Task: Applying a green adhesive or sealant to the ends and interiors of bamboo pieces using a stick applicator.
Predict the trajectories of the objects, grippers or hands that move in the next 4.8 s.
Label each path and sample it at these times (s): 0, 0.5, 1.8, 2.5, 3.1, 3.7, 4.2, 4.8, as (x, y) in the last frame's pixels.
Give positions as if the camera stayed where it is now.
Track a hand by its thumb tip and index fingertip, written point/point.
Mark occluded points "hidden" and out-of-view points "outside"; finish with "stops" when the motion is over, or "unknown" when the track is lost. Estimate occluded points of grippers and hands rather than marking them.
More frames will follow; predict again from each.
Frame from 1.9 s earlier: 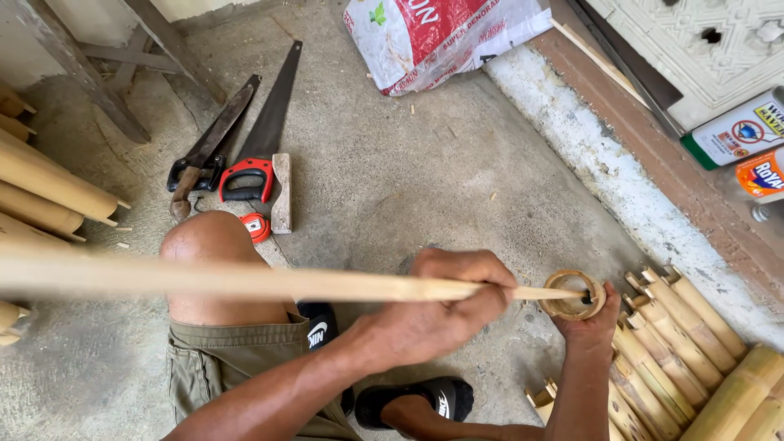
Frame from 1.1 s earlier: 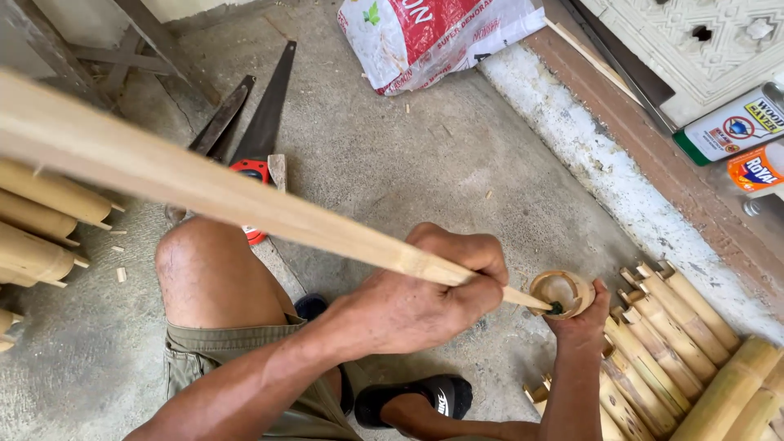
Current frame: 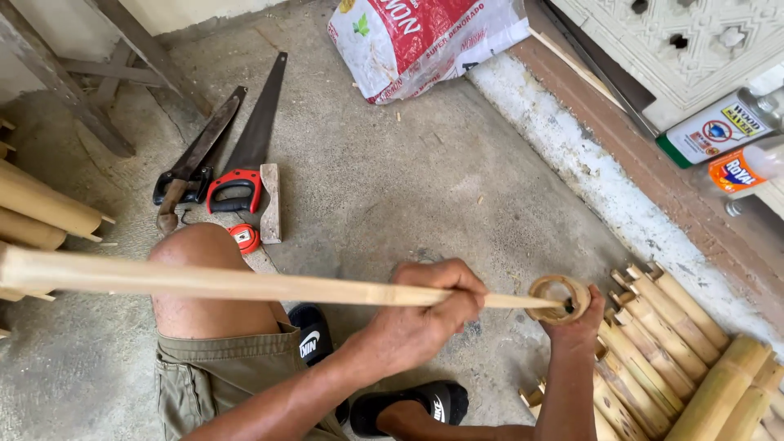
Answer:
long bamboo stick with green tip: (349, 293) (335, 281) (362, 358) (252, 274) (328, 272) (416, 272) (332, 267) (292, 265)
notched bamboo tube with dark speckles: (560, 299) (622, 314) (589, 280) (688, 280) (621, 254) (593, 252) (585, 254) (577, 277)
left hand: (467, 299)/(478, 303) (395, 278)/(408, 275) (483, 344)/(497, 349) (319, 258)/(328, 255) (410, 274)/(413, 273) (455, 273)/(453, 276) (413, 270)/(417, 271) (370, 261)/(374, 264)
right hand: (594, 288)/(568, 278) (619, 287)/(596, 271) (600, 263)/(558, 256) (754, 241)/(760, 233) (596, 280)/(636, 248) (582, 274)/(617, 234) (572, 276)/(605, 238) (565, 295)/(581, 248)

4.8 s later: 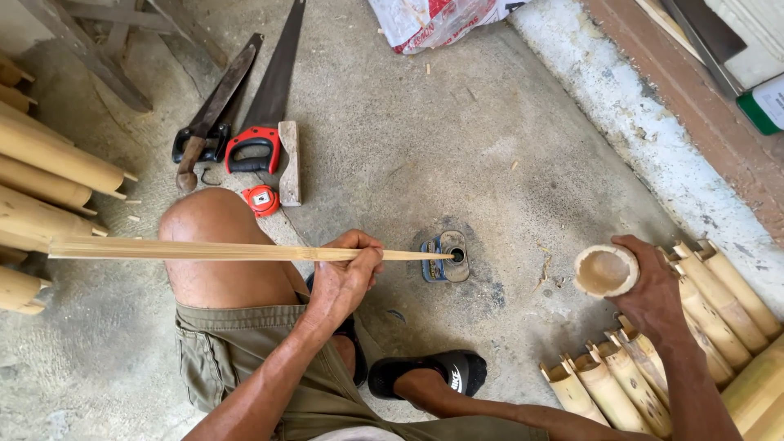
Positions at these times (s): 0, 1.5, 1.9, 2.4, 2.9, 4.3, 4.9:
long bamboo stick with green tip: (294, 254) (567, 370) (483, 335) (498, 338) (557, 363) (507, 350) (477, 334)
notched bamboo tube with dark speckles: (609, 272) (629, 287) (654, 292) (649, 300) (633, 284) (610, 276) (636, 274)
left hand: (376, 251)/(381, 253) (592, 334)/(584, 337) (581, 305)/(588, 308) (611, 319)/(605, 328) (589, 323)/(589, 329) (543, 320)/(546, 328) (576, 313)/(574, 318)
right hand: (592, 291)/(616, 241) (603, 307)/(626, 256) (620, 308)/(644, 259) (623, 320)/(646, 270) (608, 298)/(636, 251) (590, 292)/(623, 244) (607, 287)/(638, 244)

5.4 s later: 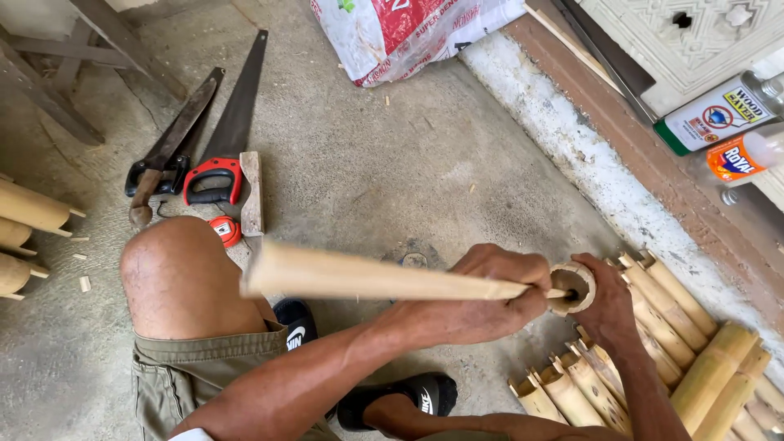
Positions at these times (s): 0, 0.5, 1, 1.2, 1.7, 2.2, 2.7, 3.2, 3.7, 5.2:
long bamboo stick with green tip: (441, 287) (292, 272) (360, 274) (405, 264) (401, 263) (350, 306) (328, 316) (315, 317) (363, 309) (510, 368)
notched bamboo tube with dark speckles: (571, 288) (574, 283) (570, 259) (568, 259) (566, 261) (564, 259) (565, 259) (564, 260) (569, 257) (568, 243)
left hand: (537, 293)/(533, 302) (379, 265)/(389, 265) (434, 281)/(432, 281) (450, 280)/(444, 280) (442, 281)/(439, 287) (421, 294)/(422, 296) (409, 299)/(412, 296) (394, 301)/(397, 298) (414, 284)/(422, 281) (517, 355)/(524, 354)
right hand: (558, 302)/(577, 257) (565, 309)/(580, 258) (563, 289)/(578, 242) (561, 290)/(576, 243) (561, 291)/(572, 245) (557, 290)/(569, 243) (558, 290)/(571, 243) (557, 289)/(571, 242) (557, 282)/(565, 239) (552, 273)/(562, 228)

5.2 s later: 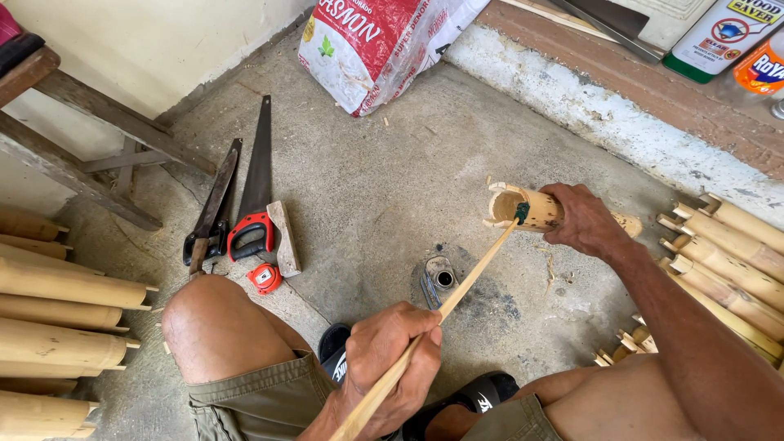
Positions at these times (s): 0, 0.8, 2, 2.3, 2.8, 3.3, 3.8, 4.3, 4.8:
long bamboo stick with green tip: (423, 337) (405, 336) (334, 305) (332, 308) (342, 316) (324, 328) (293, 321) (296, 322) (285, 322)
notched bamboo tube with dark speckles: (550, 212) (551, 207) (566, 206) (569, 208) (576, 205) (583, 210) (583, 217) (581, 225) (603, 228)
left hand: (431, 325)/(431, 321) (398, 345)/(395, 347) (380, 271)/(385, 269) (384, 271)/(389, 269) (405, 274)/(409, 271) (380, 296)/(386, 294) (351, 289)/(360, 287) (366, 282)/(375, 281) (357, 285)/(366, 286)
right hand: (542, 245)/(541, 199) (545, 239)/(549, 193) (566, 245)/(577, 190) (567, 246)/(581, 191) (569, 246)/(586, 194) (572, 247)/(593, 196) (572, 255)/(590, 200) (572, 259)/(587, 205) (581, 261)/(601, 212)

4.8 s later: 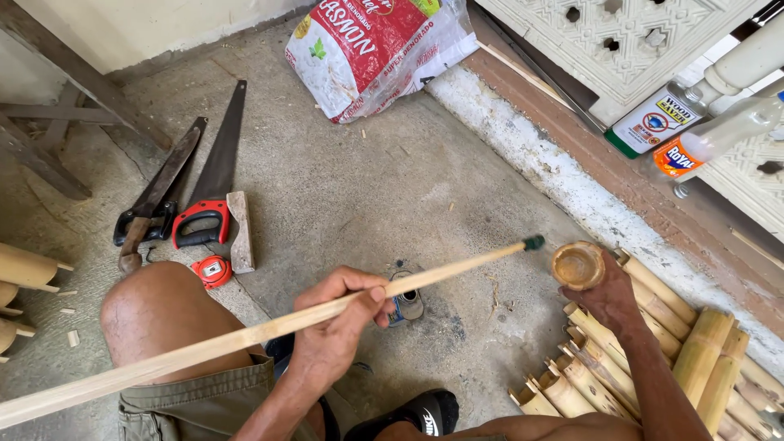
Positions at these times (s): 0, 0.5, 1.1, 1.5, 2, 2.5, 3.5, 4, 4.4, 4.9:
long bamboo stick with green tip: (300, 320) (318, 346) (450, 348) (440, 349) (440, 349) (471, 370) (426, 342) (432, 312) (372, 271) (356, 242)
notched bamboo tube with dark speckles: (578, 266) (559, 294) (540, 278) (554, 268) (565, 274) (552, 308) (561, 301) (575, 299) (544, 305) (625, 333)
left hand: (380, 290)/(388, 292) (373, 330)/(376, 328) (475, 330)/(482, 330) (475, 333)/(489, 322) (499, 325)/(512, 319) (502, 344)/(511, 347) (510, 324)/(510, 332) (527, 302)/(534, 307) (496, 298)/(505, 303) (335, 234)/(343, 236)
right hand: (557, 293)/(577, 252) (547, 314)/(563, 264) (541, 302)/(545, 256) (548, 294)/(560, 250) (553, 295)/(570, 251) (544, 328)/(558, 276) (549, 327)/(563, 277) (565, 320)/(586, 271) (576, 289)/(540, 288) (602, 336)/(611, 348)

